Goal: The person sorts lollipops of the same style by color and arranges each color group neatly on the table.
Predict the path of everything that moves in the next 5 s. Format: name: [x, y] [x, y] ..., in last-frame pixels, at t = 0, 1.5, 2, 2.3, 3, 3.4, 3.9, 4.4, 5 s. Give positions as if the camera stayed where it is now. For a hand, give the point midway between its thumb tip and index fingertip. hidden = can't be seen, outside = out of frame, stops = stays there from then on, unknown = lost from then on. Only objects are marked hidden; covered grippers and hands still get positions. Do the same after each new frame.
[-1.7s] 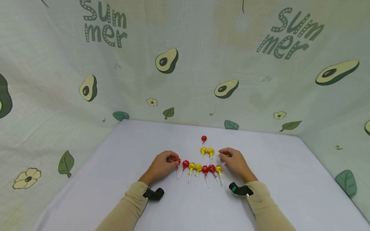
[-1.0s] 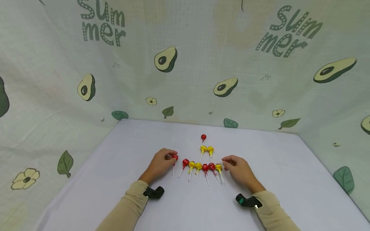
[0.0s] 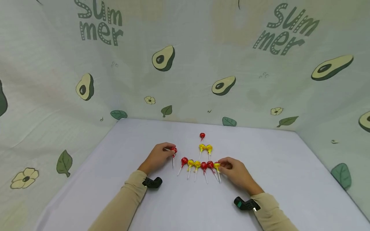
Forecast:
red lollipop: [174, 151] [189, 139] [191, 136] [193, 135] [196, 136] stops
left hand: [176, 150] [191, 137] [192, 135] [194, 134] [197, 135] stops

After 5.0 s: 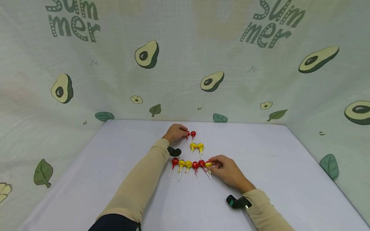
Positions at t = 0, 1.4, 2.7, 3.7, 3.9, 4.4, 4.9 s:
left hand: [189, 133] [180, 141] [173, 161] [176, 163] stops

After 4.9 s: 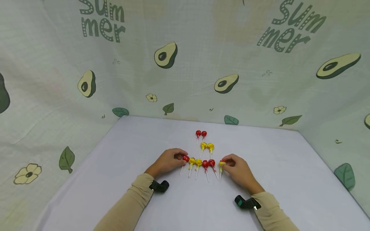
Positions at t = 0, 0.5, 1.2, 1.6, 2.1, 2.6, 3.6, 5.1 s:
yellow lollipop: [222, 164] [225, 160] [225, 145] [223, 139] [221, 141] [221, 142] [218, 145] [216, 147]
right hand: [224, 166] [227, 161] [227, 143] [224, 137] [222, 139] [223, 141] [220, 145] [219, 147]

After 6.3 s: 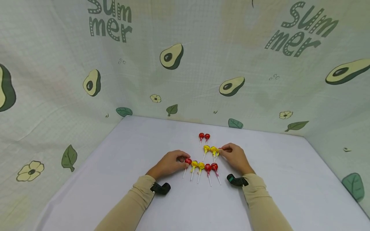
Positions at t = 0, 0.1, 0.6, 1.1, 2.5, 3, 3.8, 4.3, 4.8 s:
red lollipop: [188, 162] [188, 162] [188, 162] [188, 162] [187, 158] [187, 155] [192, 143] [193, 137] [196, 136]
left hand: [190, 164] [190, 164] [190, 164] [190, 163] [189, 158] [188, 154] [193, 142] [195, 136] [197, 134]
right hand: [223, 152] [223, 152] [223, 151] [227, 150] [220, 168] [217, 169] stops

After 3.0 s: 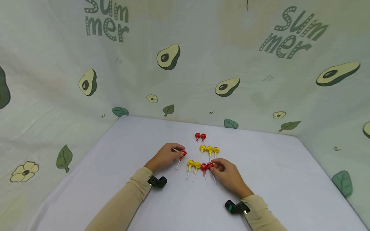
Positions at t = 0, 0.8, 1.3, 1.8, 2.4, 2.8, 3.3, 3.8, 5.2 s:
red lollipop: [183, 154] [189, 143] [189, 136] [192, 136] [192, 133] [193, 133] stops
left hand: [185, 154] [190, 142] [191, 135] [193, 134] [194, 132] [194, 132] [195, 134] [195, 134] [189, 136]

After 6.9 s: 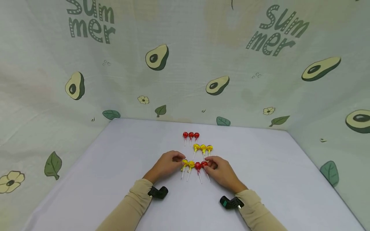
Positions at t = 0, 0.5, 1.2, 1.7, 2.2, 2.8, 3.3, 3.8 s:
red lollipop: [204, 165] [205, 165] [206, 166] [207, 165] [211, 157] [214, 152] [215, 149] [215, 149]
right hand: [206, 166] [205, 167] [207, 169] [208, 168] [212, 158] [215, 153] [215, 148] [215, 149]

